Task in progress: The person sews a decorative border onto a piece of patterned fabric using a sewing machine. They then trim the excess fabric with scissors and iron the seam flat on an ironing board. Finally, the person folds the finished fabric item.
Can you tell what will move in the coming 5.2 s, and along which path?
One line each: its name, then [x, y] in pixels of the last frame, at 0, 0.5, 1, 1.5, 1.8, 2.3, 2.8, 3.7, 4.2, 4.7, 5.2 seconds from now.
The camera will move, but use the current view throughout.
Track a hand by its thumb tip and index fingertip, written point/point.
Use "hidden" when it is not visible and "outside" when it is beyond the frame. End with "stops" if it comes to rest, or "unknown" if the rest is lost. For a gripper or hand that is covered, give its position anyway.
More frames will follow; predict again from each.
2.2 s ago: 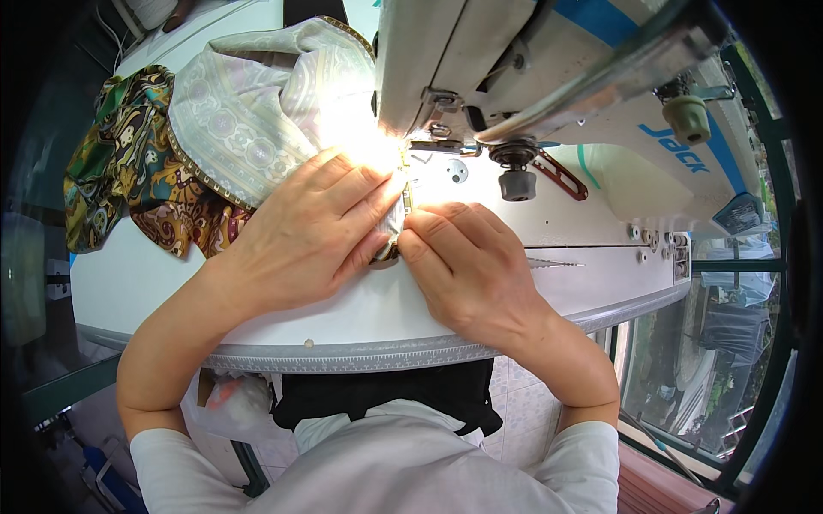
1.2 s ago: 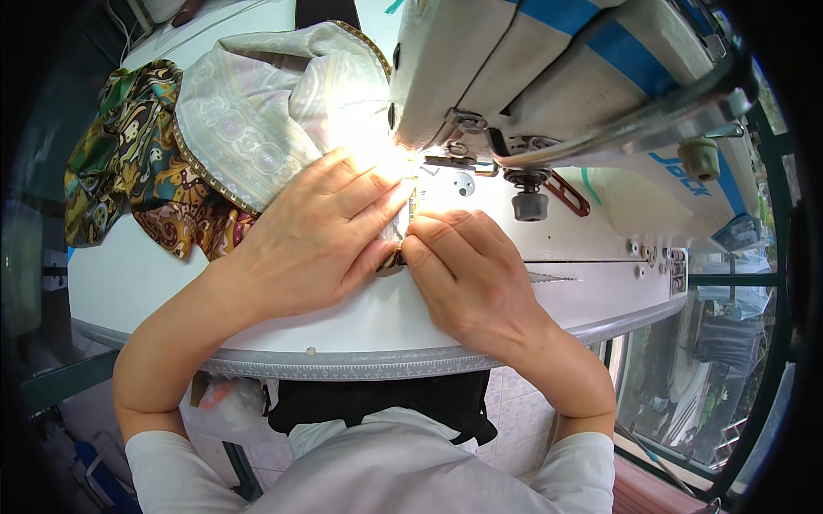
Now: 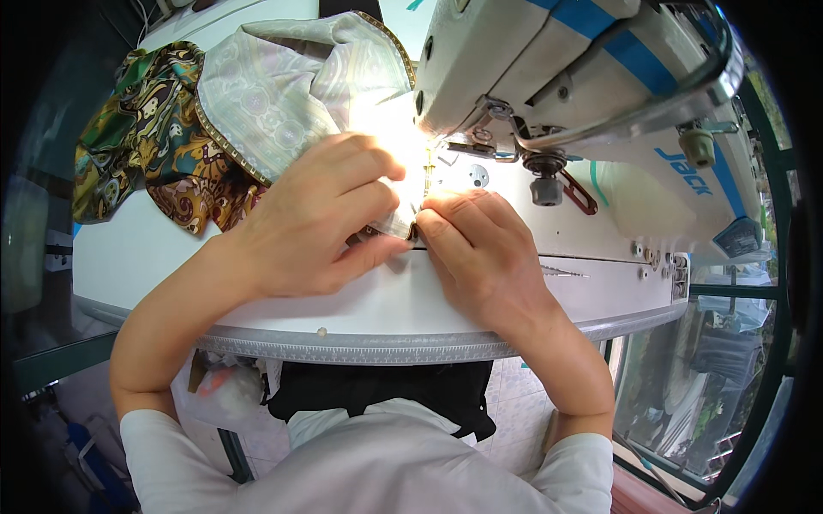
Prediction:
left hand: [385, 250]/[384, 210] [405, 275]/[400, 264] [398, 282]/[403, 271] [399, 222]/[422, 186] [401, 219]/[423, 180] [397, 223]/[423, 183] [396, 221]/[427, 173] [395, 235]/[426, 190] [394, 239]/[424, 192] [396, 235]/[422, 188] [397, 226]/[426, 181]
right hand: [438, 248]/[430, 218] [447, 232]/[442, 216] [441, 261]/[436, 244] [436, 259]/[431, 247] [435, 260]/[431, 249] [428, 261]/[436, 252] [427, 262]/[438, 256] [428, 262]/[439, 259] [430, 261]/[439, 255] [433, 260]/[437, 246] [434, 254]/[439, 242]

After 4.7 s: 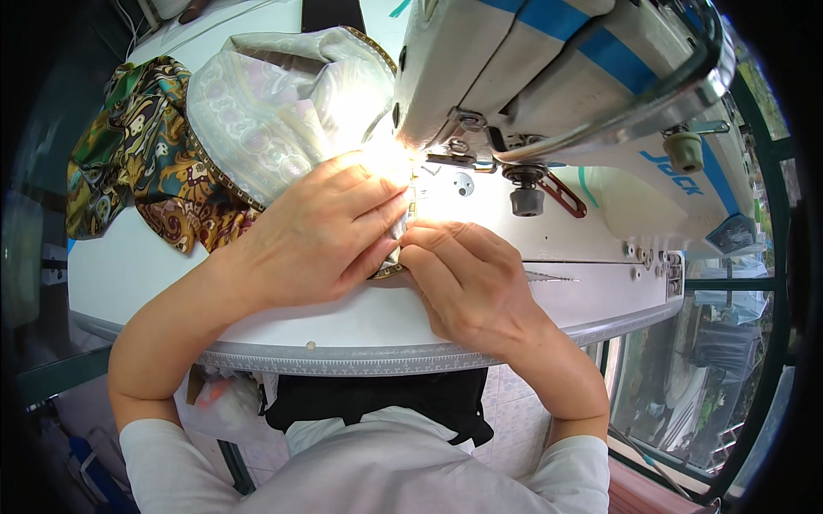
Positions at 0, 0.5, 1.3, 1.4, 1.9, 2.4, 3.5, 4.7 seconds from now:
right hand: [419, 270]/[422, 257] [420, 265]/[423, 253] [430, 183]/[450, 175] [428, 184]/[447, 174] [426, 265]/[415, 248] stops

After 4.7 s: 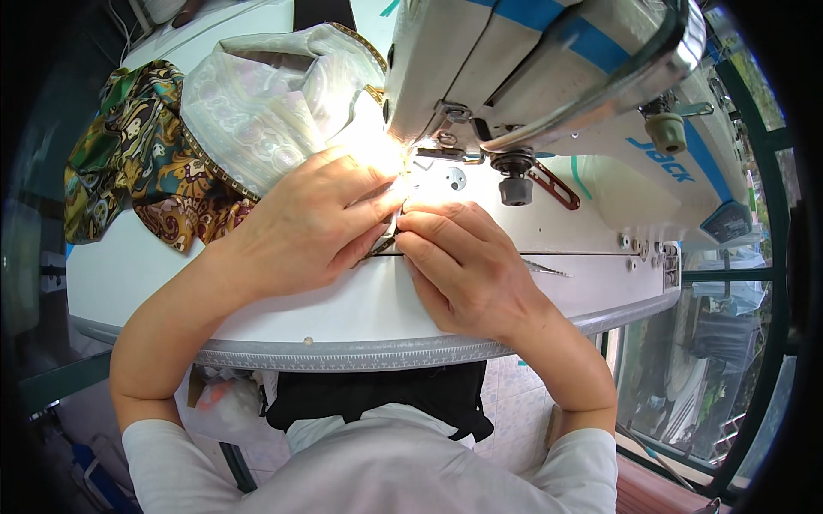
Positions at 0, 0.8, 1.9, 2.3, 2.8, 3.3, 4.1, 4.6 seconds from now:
left hand: [373, 229]/[404, 198] [375, 219]/[406, 188] [379, 216]/[405, 186] [373, 220]/[403, 190] [377, 219]/[403, 187] [380, 214]/[403, 181] [380, 210]/[402, 182] [371, 202]/[389, 175]
right hand: [420, 256]/[408, 242] [421, 257]/[410, 235] [421, 251]/[410, 232] [420, 251]/[411, 229] [422, 246]/[408, 228] [420, 242]/[407, 224] [419, 242]/[406, 221] [450, 254]/[448, 221]

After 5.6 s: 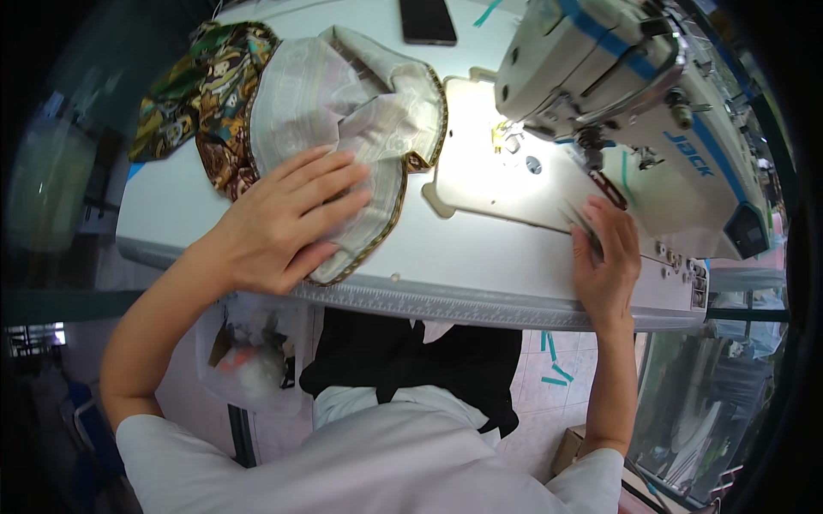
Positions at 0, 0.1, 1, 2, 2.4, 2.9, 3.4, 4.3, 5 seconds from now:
patterned fabric with decorative border: [309, 128] [307, 146] [293, 190] [307, 184] [312, 185] [321, 176] [321, 179] [312, 186] [319, 185]
red-handled thread snips: [599, 180] [599, 180] [599, 180] [599, 180] [599, 180] [599, 180] [599, 180] [638, 189] [475, 261]
left hand: [321, 238]/[362, 191] [309, 266]/[346, 226] [292, 258]/[306, 254] [356, 269]/[360, 259] [364, 264]/[359, 276] [392, 266]/[392, 248] [384, 265]/[396, 229] [382, 261]/[382, 244] [381, 274]/[374, 265]
right hand: [580, 232]/[584, 212] [576, 236]/[579, 217] [440, 240]/[432, 237] [448, 228]/[449, 229] [447, 231]/[444, 229] [447, 231]/[445, 229] [598, 239]/[601, 218] [648, 208]/[644, 196] [416, 267]/[405, 287]

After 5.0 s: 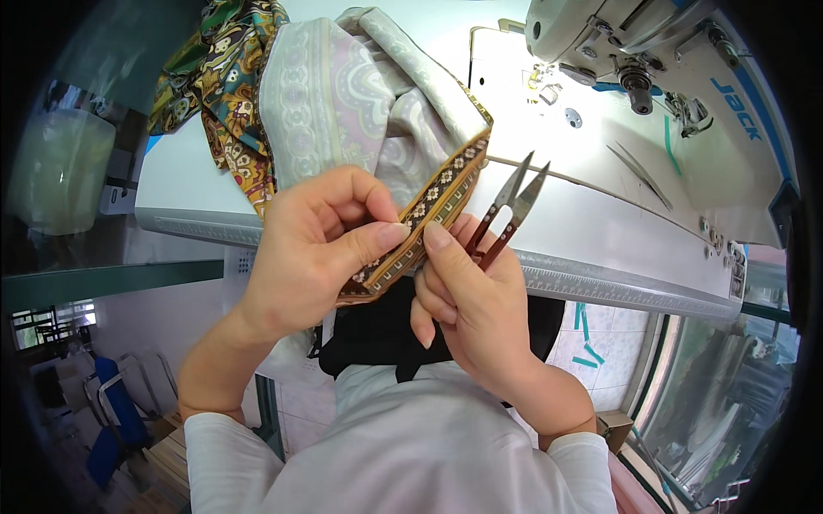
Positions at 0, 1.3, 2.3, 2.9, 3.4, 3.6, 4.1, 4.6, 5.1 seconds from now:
red-handled thread snips: [507, 216] [455, 245] [447, 165] [506, 170] [523, 230] [512, 226] [495, 228] [485, 221] [486, 220]
left hand: [399, 228]/[391, 218] [398, 185]/[387, 206] [399, 170]/[396, 178] [423, 237]/[424, 232] [427, 218]/[441, 232] [436, 217]/[449, 234] [430, 206]/[440, 227] stops
right hand: [438, 220]/[426, 244] [465, 269]/[462, 223] [436, 197]/[430, 181] [471, 190]/[471, 213] [465, 232]/[478, 219] [466, 223]/[478, 219] [483, 247]/[482, 186] [481, 235]/[480, 194] [484, 237]/[483, 197]

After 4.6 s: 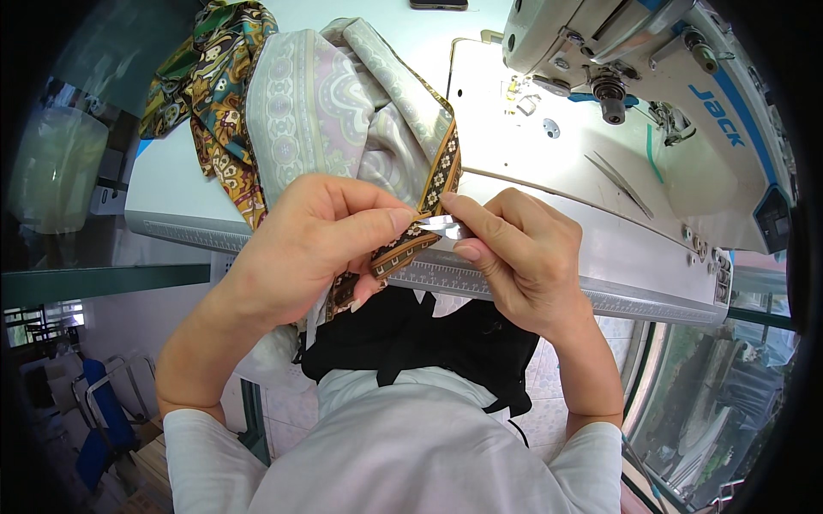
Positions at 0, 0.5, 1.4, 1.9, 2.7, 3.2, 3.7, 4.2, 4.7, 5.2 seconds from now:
patterned fabric with decorative border: [315, 135] [316, 135] [309, 149] [310, 152] [318, 152] [318, 148] [326, 151] [328, 163] [349, 195] [344, 194]
red-handled thread snips: [457, 230] [458, 229] [476, 167] [490, 166] [492, 169] [532, 189] [547, 198] [559, 189] [594, 219] [572, 251]
left hand: [402, 215]/[413, 235] [402, 213]/[416, 234] [384, 204]/[411, 230] [393, 219]/[413, 236] [403, 231]/[405, 249] [403, 280]/[410, 261] [415, 241]/[423, 225] [486, 393]/[495, 375] [351, 296]/[408, 286] [322, 281]/[365, 251]
right hand: [454, 244]/[452, 204] [457, 246]/[455, 207] [433, 176]/[445, 216] [446, 172]/[456, 216] [449, 177]/[459, 219] [468, 193]/[455, 191] [494, 203]/[472, 193] [507, 194]/[488, 183] [541, 209]/[521, 191] [534, 229]/[524, 208]

